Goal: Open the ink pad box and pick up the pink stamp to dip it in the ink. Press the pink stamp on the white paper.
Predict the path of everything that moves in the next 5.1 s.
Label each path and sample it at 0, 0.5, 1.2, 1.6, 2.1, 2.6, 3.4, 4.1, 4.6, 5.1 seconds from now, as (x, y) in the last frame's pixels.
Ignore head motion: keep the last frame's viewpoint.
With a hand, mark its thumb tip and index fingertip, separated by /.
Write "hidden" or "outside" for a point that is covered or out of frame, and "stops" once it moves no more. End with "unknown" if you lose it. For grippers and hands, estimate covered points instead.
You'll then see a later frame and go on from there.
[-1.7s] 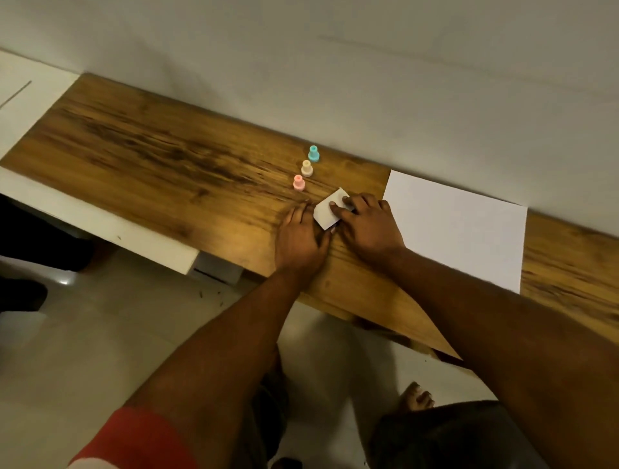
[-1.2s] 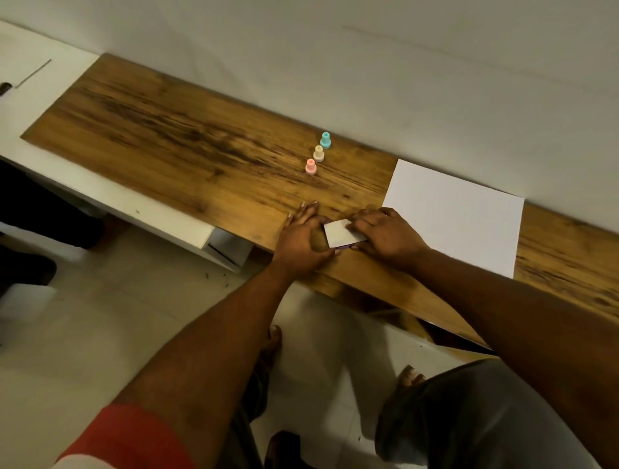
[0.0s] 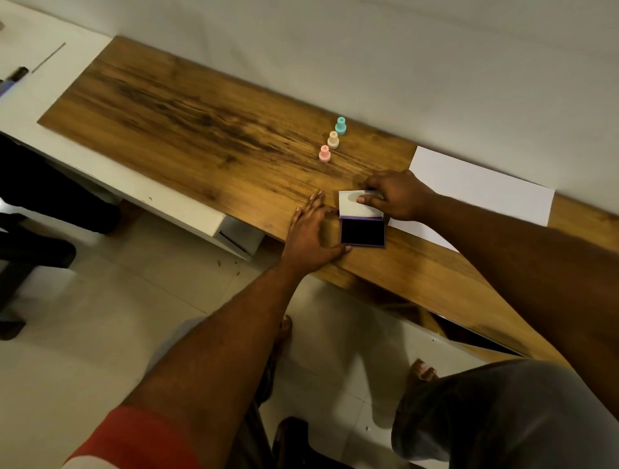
pink stamp: (325, 154) (325, 154) (317, 186) (319, 201) (319, 200) (323, 200) (365, 205) (367, 225) (470, 221) (496, 222)
left hand: (348, 244)/(334, 211) (335, 234)/(324, 200) (316, 208)/(301, 186) (317, 212)/(316, 198) (320, 211)/(314, 200) (327, 210)/(317, 198) (369, 247)/(357, 218) (367, 246)/(358, 214) (371, 248)/(361, 210) (492, 252)/(489, 217)
right hand: (358, 199)/(361, 187) (343, 164)/(343, 157) (314, 182)/(320, 181) (314, 199)/(324, 196) (312, 200)/(330, 198) (317, 201)/(330, 195) (362, 208)/(380, 201) (362, 236)/(371, 223) (476, 219)/(477, 226) (508, 218)/(508, 233)

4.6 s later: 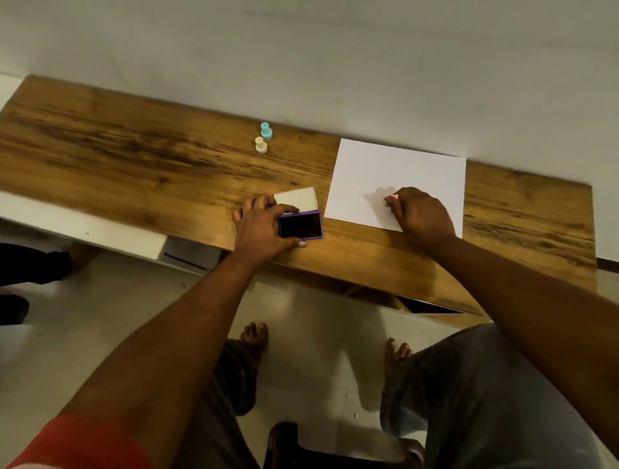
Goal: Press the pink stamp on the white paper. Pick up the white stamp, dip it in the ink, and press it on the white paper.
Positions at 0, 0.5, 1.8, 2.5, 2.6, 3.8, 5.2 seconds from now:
pink stamp: (392, 199) (414, 195) (459, 164) (496, 156) (489, 156) (255, 205) (254, 208)
left hand: (306, 241)/(292, 207) (413, 223)/(406, 192) (419, 231)/(411, 196) (420, 232)/(412, 194) (421, 230)/(412, 194) (256, 217)/(245, 205) (235, 207)/(229, 199)
right hand: (391, 196)/(397, 202) (417, 189)/(424, 204) (461, 159)/(471, 169) (509, 151)/(488, 169) (496, 150)/(479, 166) (249, 208)/(251, 199) (250, 151)/(253, 148)

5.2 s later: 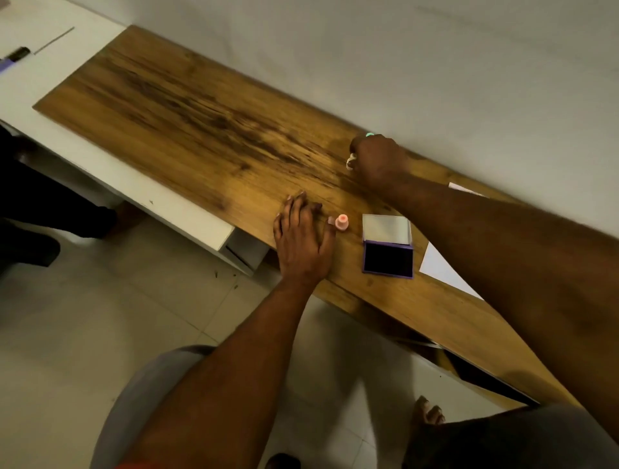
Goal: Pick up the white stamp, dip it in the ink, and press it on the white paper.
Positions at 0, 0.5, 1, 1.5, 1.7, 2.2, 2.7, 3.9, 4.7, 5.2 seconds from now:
white stamp: (352, 161) (311, 208) (317, 201) (315, 205) (320, 200) (392, 221) (401, 251) (504, 231) (584, 237) (598, 228)
left hand: (328, 218)/(318, 206) (317, 214)/(302, 197) (313, 214)/(306, 200) (315, 214)/(309, 201) (322, 215)/(312, 203) (330, 221)/(313, 197) (389, 272)/(379, 241) (401, 275)/(391, 231) (540, 287)/(534, 247) (540, 288)/(533, 247)
right hand: (354, 160)/(357, 156) (311, 199)/(310, 198) (306, 200)/(331, 201) (316, 206)/(327, 202) (316, 201)/(333, 200) (385, 221)/(396, 220) (394, 251)/(407, 245) (501, 221)/(506, 247) (606, 229)/(582, 252) outside/(610, 245)

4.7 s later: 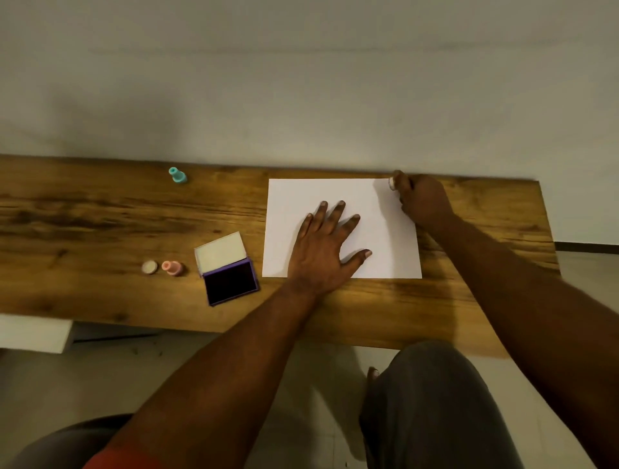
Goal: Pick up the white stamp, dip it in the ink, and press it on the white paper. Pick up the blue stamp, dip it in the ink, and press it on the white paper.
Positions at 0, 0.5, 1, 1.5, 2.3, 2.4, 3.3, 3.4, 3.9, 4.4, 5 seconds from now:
white stamp: (393, 183) (395, 172) (386, 181) (408, 162) (291, 201) (239, 211) (132, 267) (134, 266) (139, 264) stops
blue stamp: (178, 175) (178, 175) (178, 175) (178, 175) (178, 175) (178, 175) (178, 175) (178, 175) (178, 175) (173, 176) (232, 189)
left hand: (366, 247)/(353, 211) (366, 248)/(353, 211) (370, 249)/(356, 211) (369, 249)/(356, 212) (238, 264)/(220, 232) (182, 272)/(162, 248) (148, 274)/(138, 263) (147, 273)/(137, 262) (149, 266)/(139, 261) (145, 270)/(125, 258) (137, 281)/(110, 258)
right hand: (398, 172)/(397, 197) (399, 159)/(408, 183) (385, 178)/(400, 184) (413, 152)/(410, 182) (282, 200)/(297, 194) (229, 215)/(245, 205) (125, 269)/(133, 256) (129, 269)/(136, 256) (139, 265)/(140, 254) (125, 204)/(141, 187) (210, 204)/(218, 192)

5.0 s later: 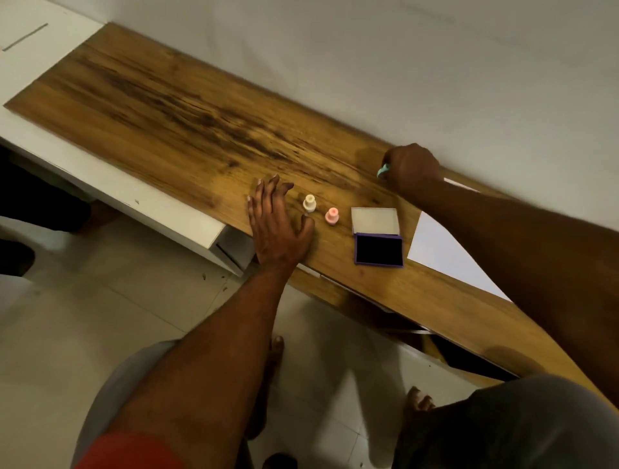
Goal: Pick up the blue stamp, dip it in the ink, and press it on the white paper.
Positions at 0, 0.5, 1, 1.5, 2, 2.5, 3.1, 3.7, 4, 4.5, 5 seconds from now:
blue stamp: (384, 171) (340, 225) (337, 234) (332, 235) (374, 229) (395, 239) (433, 226) (472, 211) (483, 223) (501, 216) (534, 206)
left hand: (304, 216)/(288, 186) (331, 248)/(320, 225) (334, 247)/(330, 227) (332, 250)/(330, 236) (339, 252)/(327, 232) (389, 260)/(374, 225) (380, 260)/(372, 232) (394, 260)/(381, 224) (484, 264)/(460, 228) (503, 266)/(478, 226) (501, 266)/(478, 225)
right hand: (384, 176)/(393, 168) (334, 229)/(339, 219) (330, 231)/(344, 226) (328, 239)/(343, 237) (368, 234)/(382, 231) (390, 242)/(406, 242) (381, 254)/(396, 246) (497, 207)/(486, 234) (510, 218)/(501, 242) (535, 212)/(521, 231) (554, 200)/(561, 222)

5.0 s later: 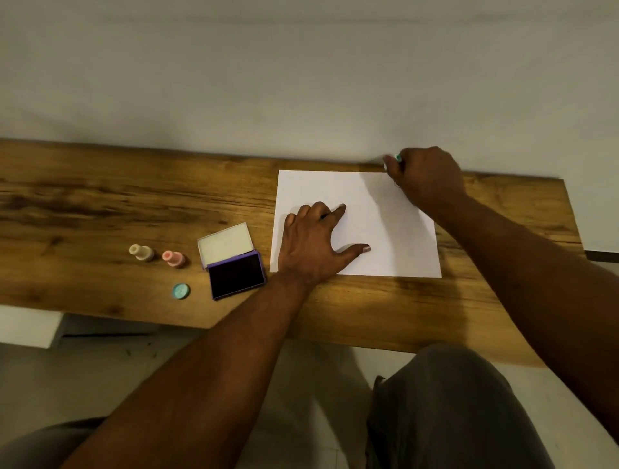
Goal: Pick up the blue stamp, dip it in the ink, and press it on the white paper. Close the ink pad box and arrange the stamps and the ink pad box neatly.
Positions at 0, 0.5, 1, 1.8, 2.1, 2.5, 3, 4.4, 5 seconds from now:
white ink pad lid: (225, 245) (225, 245) (225, 245) (225, 245) (225, 245) (225, 245) (225, 245) (221, 243) (218, 234)
blue stamp: (395, 161) (386, 173) (455, 152) (418, 176) (320, 203) (160, 284) (159, 294) (166, 291) (166, 291)
left hand: (364, 242)/(337, 205) (365, 241)/(337, 204) (365, 242)/(337, 205) (357, 230)/(339, 210) (261, 254)/(245, 237) (177, 305)/(162, 293) (181, 299)/(166, 289) (236, 290)/(134, 281) (238, 290)/(144, 279)
right hand: (389, 155)/(408, 173) (384, 169)/(401, 177) (470, 145)/(446, 166) (413, 181)/(425, 174) (319, 208)/(324, 195) (155, 288)/(164, 263) (155, 295)/(164, 274) (218, 253)/(211, 219) (218, 241)/(217, 228)

